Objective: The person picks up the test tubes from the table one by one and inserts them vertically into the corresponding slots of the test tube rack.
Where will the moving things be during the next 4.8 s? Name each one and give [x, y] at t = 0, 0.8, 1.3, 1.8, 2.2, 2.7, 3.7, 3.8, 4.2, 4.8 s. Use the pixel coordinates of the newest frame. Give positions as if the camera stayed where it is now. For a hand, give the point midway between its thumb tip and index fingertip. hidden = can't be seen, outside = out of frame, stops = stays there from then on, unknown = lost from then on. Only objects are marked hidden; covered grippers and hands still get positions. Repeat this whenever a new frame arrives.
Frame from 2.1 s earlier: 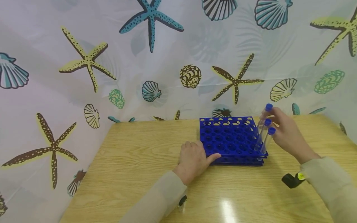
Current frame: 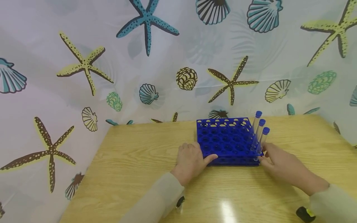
clear test tube with blue cap: hidden hidden hidden hidden [166, 187] [166, 187] [165, 186] [165, 186] [165, 179] [184, 166]
left hand: [204, 155] [204, 155] [205, 154] [202, 152] [181, 159] [172, 174] [171, 175] [171, 175] [172, 168] [188, 155]

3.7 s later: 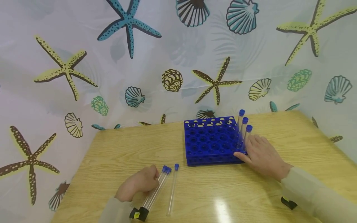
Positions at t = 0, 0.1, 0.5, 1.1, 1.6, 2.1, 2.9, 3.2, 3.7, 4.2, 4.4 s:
clear test tube with blue cap: [153, 189] [153, 188] [154, 182] [172, 167] [188, 155] [203, 145] [227, 131] [231, 133] [234, 139] [234, 143] [234, 143]
left hand: [160, 177] [159, 177] [160, 170] [176, 156] [191, 146] [203, 136] [226, 127] [229, 129] [233, 134] [233, 138] [233, 138]
right hand: [239, 148] [238, 148] [238, 147] [238, 147] [238, 148] [238, 144] [237, 144] stops

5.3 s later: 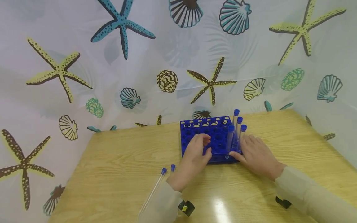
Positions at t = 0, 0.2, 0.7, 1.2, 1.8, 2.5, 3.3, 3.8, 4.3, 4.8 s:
clear test tube with blue cap: [152, 192] [152, 192] [152, 192] [152, 192] [149, 194] [152, 190] [159, 177] [172, 159] [189, 146] [207, 134]
left hand: [210, 142] [201, 143] [176, 151] [163, 166] [158, 180] [159, 180] [165, 165] [175, 152] [191, 140] [208, 129]

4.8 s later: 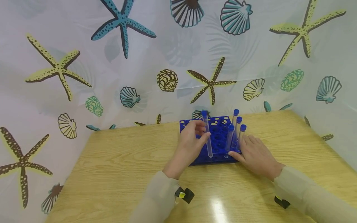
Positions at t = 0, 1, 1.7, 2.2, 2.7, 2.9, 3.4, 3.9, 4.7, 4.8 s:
clear test tube with blue cap: [208, 134] [224, 123] [225, 130] stops
left hand: [207, 128] [224, 120] [225, 127] [225, 129] [225, 130] [225, 130] [215, 132] [204, 136] [177, 156] [176, 160]

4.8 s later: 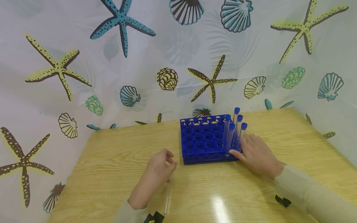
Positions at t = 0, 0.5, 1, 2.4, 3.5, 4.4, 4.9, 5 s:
clear test tube with blue cap: [169, 189] [169, 189] [169, 188] [170, 178] [177, 156] [196, 131] [208, 121] [211, 120]
left hand: [176, 158] [172, 173] [172, 179] [173, 166] [179, 147] [197, 125] [209, 117] [212, 116]

